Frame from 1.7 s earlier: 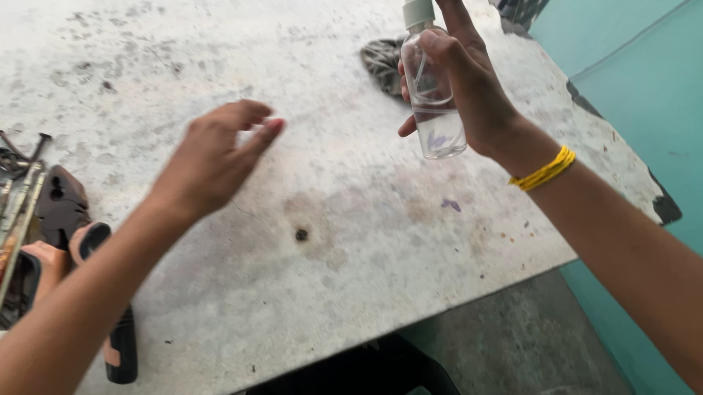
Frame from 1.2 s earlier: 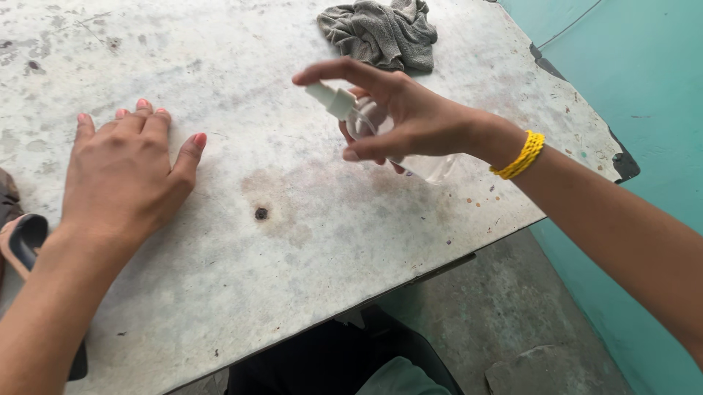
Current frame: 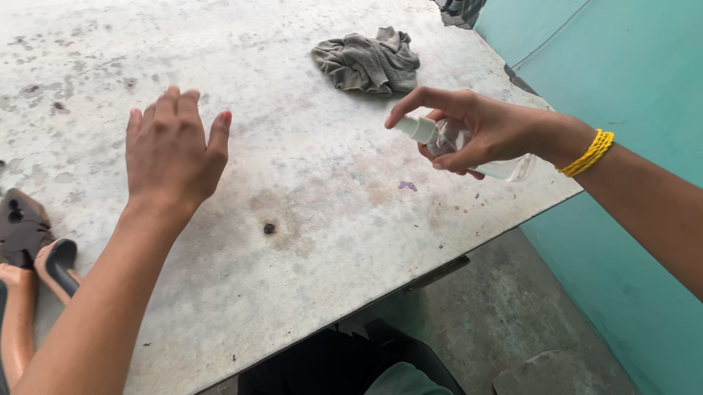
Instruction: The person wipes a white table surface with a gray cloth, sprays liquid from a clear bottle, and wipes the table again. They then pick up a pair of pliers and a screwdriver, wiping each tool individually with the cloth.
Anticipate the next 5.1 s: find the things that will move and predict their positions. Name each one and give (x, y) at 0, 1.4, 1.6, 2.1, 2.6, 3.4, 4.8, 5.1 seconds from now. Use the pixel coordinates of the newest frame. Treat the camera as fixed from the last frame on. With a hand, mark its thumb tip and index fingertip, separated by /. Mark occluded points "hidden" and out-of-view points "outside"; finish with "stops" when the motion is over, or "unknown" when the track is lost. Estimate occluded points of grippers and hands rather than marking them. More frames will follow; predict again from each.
clear spray bottle: (467, 146) (540, 139) (553, 128) (627, 106) (609, 126) (622, 84) (562, 163) (634, 148)
left hand: (223, 114)/(191, 96) (246, 115)/(213, 102) (244, 116)/(211, 103) (247, 118)/(216, 106) (247, 118)/(215, 105) (247, 118)/(215, 107) (259, 111)/(229, 90) (261, 103)/(235, 89)
right hand: (441, 164)/(391, 122) (488, 151)/(469, 106) (512, 131)/(490, 80) (624, 29)/(598, 93) (545, 91)/(568, 134) (572, 42)/(586, 93) (506, 161)/(544, 179) (577, 140)/(612, 162)

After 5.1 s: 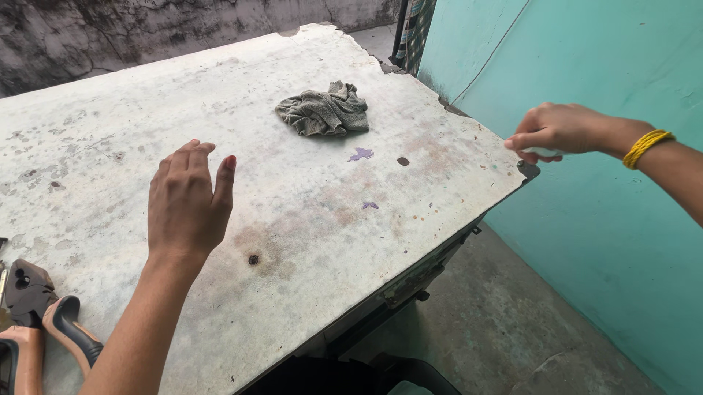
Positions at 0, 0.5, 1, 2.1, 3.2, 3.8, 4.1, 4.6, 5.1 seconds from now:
clear spray bottle: (544, 149) (411, 164) (208, 218) (75, 81) outside stops
gray cloth: (323, 111) (323, 111) (323, 111) (323, 111) (325, 112) (209, 177) (178, 206) (153, 223) (144, 278)
left hand: (231, 158)/(208, 149) (211, 158)/(192, 155) (61, 158)/(79, 174) (132, 122)/(89, 92) (102, 157)/(72, 131) (120, 166)/(117, 185) (131, 187)/(118, 190) (91, 229)/(93, 207) (81, 230)/(86, 210)
right hand: (505, 150)/(539, 163) (375, 162)/(395, 170) (160, 239)/(216, 233) (29, 35)/(52, 48) (327, 130)/(312, 111) (212, 208)/(189, 191) (182, 243)/(155, 229) (163, 259)/(131, 253) (188, 298)/(138, 315)

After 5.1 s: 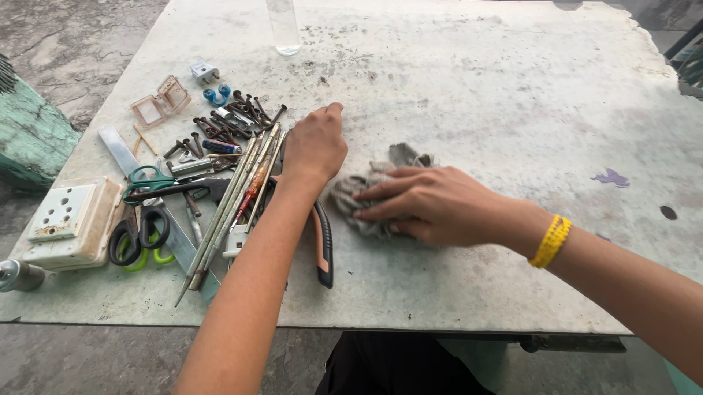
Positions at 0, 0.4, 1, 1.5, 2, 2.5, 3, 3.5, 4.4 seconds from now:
gray cloth: (380, 192) (381, 198) (482, 189) (454, 192) (523, 225) (542, 210) (592, 181) (631, 196) (682, 221)
left hand: (329, 128)/(335, 113) (326, 128)/(332, 118) (326, 128)/(336, 114) (325, 130)/(334, 120) (330, 126)/(337, 116) (356, 126)/(354, 122) (453, 126)/(437, 112) (450, 131)/(435, 117) (450, 132)/(434, 121)
right hand: (393, 225)/(354, 217) (387, 233)/(344, 229) (484, 211)/(439, 198) (449, 211)/(405, 206) (524, 251)/(472, 260) (499, 230)/(458, 223) (537, 210)/(504, 204) (560, 225)/(531, 203) (574, 262)/(552, 239)

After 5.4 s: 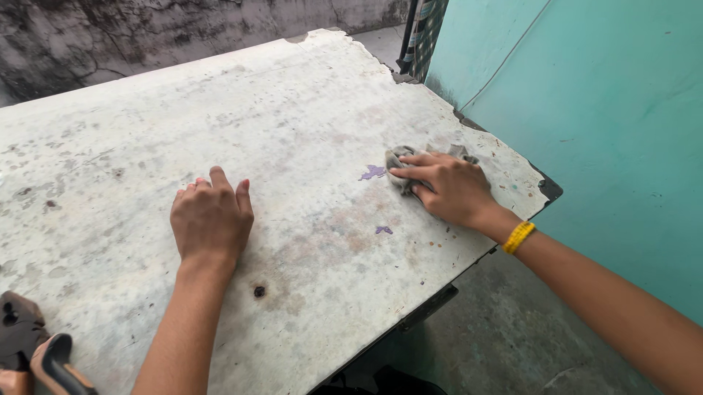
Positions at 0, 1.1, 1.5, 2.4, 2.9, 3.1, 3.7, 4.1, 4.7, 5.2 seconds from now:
gray cloth: (431, 170) (514, 163) (486, 181) (505, 162) (534, 179) (531, 194) (530, 183) (568, 163) (450, 136) (302, 182)
left hand: (243, 184)/(217, 190) (230, 187)/(219, 175) (226, 189)/(219, 176) (238, 190)/(225, 182) (250, 184)/(243, 173) (251, 185)/(244, 173) (249, 185)/(243, 175) (249, 184)/(242, 176) (250, 187)/(245, 179) (242, 188)/(237, 178)
right hand: (419, 187)/(395, 175) (490, 160)/(480, 148) (464, 189)/(447, 177) (488, 167)/(472, 152) (514, 180)/(504, 164) (511, 201)/(500, 183) (511, 192)/(496, 176) (565, 150)/(552, 133) (431, 145)/(414, 128) (297, 208)/(275, 200)

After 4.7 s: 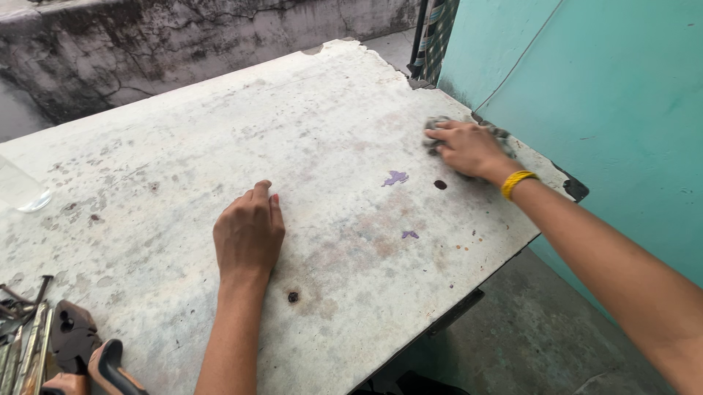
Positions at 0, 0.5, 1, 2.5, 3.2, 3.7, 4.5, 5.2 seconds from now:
clear spray bottle: (20, 187) (20, 187) (20, 187) (20, 187) (20, 187) (20, 187) (20, 187) outside
gray cloth: (464, 139) (321, 191) (428, 186) (413, 264) (272, 383) (183, 291) (128, 209) (25, 246)
left hand: (270, 197)/(265, 190) (263, 199)/(257, 189) (268, 200)/(258, 190) (172, 245)/(167, 223) (7, 284)/(7, 256) (45, 285)/(42, 260) (21, 189)/outside outside
right hand: (445, 149)/(426, 132) (317, 216)/(294, 209) (419, 205)/(396, 195) (425, 304)/(379, 276) outside (152, 348)/(120, 317) (122, 235)/(77, 236) (41, 270)/outside

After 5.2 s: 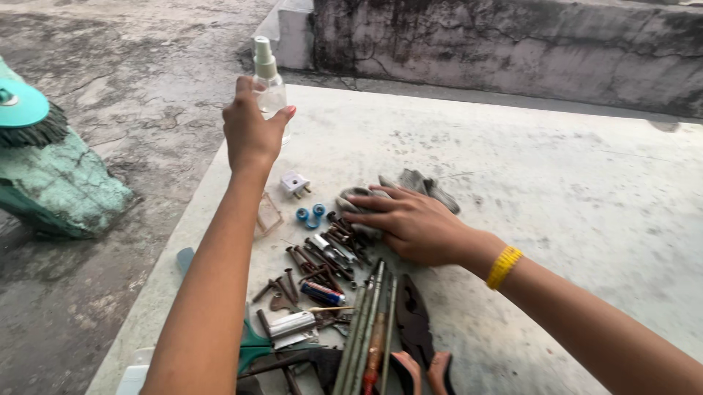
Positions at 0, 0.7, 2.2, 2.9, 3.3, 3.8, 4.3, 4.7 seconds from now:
clear spray bottle: (270, 93) (253, 107) (255, 108) (464, 97) (539, 119) (538, 118) (538, 118) hidden
gray cloth: (395, 202) (373, 159) (411, 126) (528, 156) (604, 165) (465, 180) (440, 129) (431, 104)
left hand: (294, 108)/(262, 89) (278, 126)/(246, 106) (274, 127)/(238, 103) (469, 123)/(439, 98) (541, 145)/(510, 119) (377, 120)/(367, 99) (246, 142)/(228, 125) (224, 141)/(223, 143)
right hand: (393, 227)/(343, 215) (371, 176)/(327, 171) (397, 137)/(365, 121) (521, 150)/(489, 130) (600, 152)/(575, 134) (447, 196)/(420, 175) (415, 138)/(403, 119) (406, 106)/(400, 89)

